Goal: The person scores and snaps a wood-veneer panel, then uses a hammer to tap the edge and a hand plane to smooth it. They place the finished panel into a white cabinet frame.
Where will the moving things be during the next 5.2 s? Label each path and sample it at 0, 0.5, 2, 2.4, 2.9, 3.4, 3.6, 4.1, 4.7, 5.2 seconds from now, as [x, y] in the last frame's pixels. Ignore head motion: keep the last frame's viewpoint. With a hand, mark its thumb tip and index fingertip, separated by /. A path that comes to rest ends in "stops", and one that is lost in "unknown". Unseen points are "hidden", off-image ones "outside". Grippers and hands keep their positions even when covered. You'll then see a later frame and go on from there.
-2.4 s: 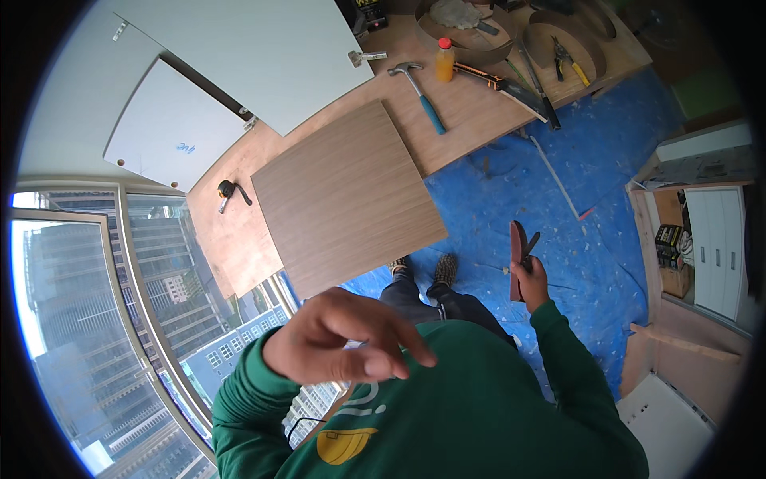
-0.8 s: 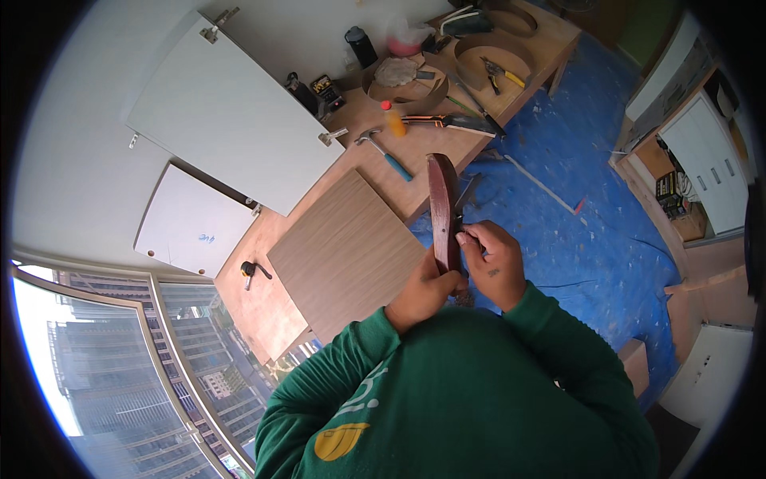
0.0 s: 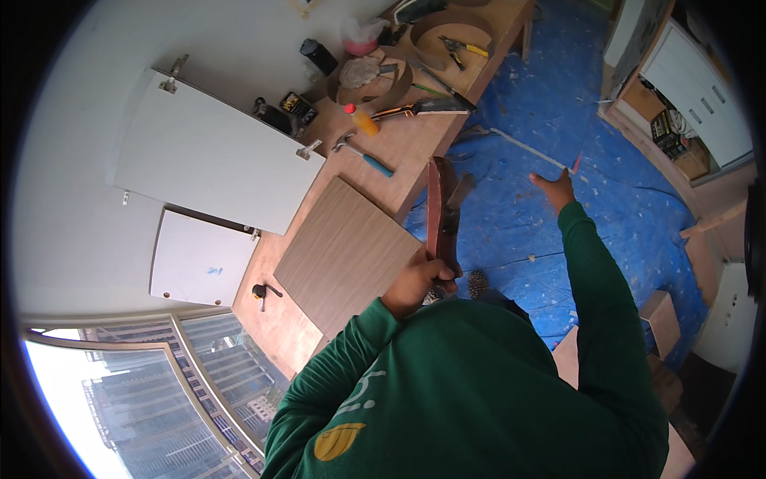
wood-veneer panel with white back: [345, 254] [345, 254] [355, 263] [349, 262] [317, 260] [272, 230] [271, 228] [259, 221] stops
reddish wooden hand plane: [442, 218] [456, 217] [466, 182] [423, 147] [415, 155] [401, 156] [404, 156] [413, 155] stops
left hand: [447, 267]/[453, 257] [463, 268]/[453, 249] [372, 334]/[387, 338] [367, 327]/[381, 323] [316, 336]/[330, 331] [234, 292]/[248, 295] [228, 286]/[245, 291] [210, 264]/[228, 272] [207, 256]/[227, 267] [209, 256]/[231, 270]
right hand: [538, 174]/[558, 170] [472, 243]/[460, 239] [460, 197]/[469, 194] [426, 162]/[434, 149] [425, 166]/[427, 149] [409, 167]/[405, 151] [351, 172]/[339, 160] [301, 161]/[291, 151] stops

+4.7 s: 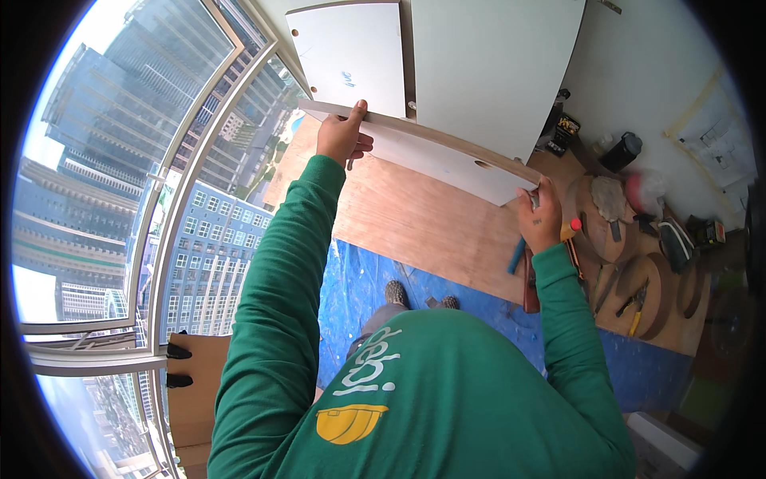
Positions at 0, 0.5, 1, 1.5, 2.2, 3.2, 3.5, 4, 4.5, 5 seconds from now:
wood-veneer panel with white back: [433, 156] [432, 157] [435, 155] [443, 166] [422, 235] [413, 252] [412, 251] [411, 251] [407, 251] [411, 257]
left hand: [365, 101]/[361, 124] [367, 103]/[359, 131] [346, 145]/[341, 149] [371, 144]/[366, 134] [351, 203]/[350, 203] [342, 226]/[334, 236] [340, 214]/[333, 232] [340, 216]/[337, 230] [366, 219]/[358, 201] [440, 213]/[435, 188]
right hand: [519, 191]/[529, 179] [517, 192]/[529, 180] [522, 193]/[530, 186] [518, 200]/[528, 199] [502, 251]/[504, 257] [483, 257]/[488, 270] [479, 256]/[484, 266] [458, 319]/[450, 324] [438, 325]/[432, 334] [443, 329]/[434, 334]

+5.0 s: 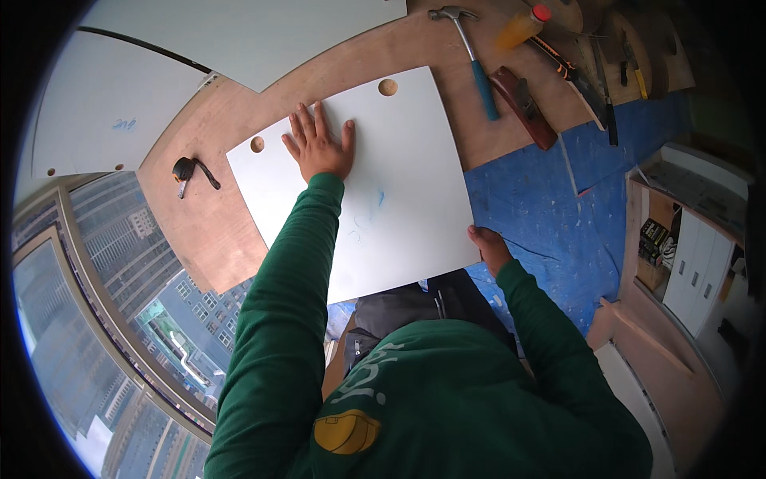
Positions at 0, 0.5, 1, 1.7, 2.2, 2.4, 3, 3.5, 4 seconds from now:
reddish wooden hand plane: [523, 107] [523, 107] [527, 99] [432, 46] [436, 52] [468, 99] [470, 196] [481, 162] [434, 54]
right hand: [468, 229]/[461, 238] [517, 192]/[527, 186] [525, 127]/[539, 112] [424, 66]/[452, 67] [428, 69]/[447, 72] [471, 118]/[464, 115] [471, 219]/[463, 202] [478, 180]/[478, 172] [426, 74]/[455, 75]

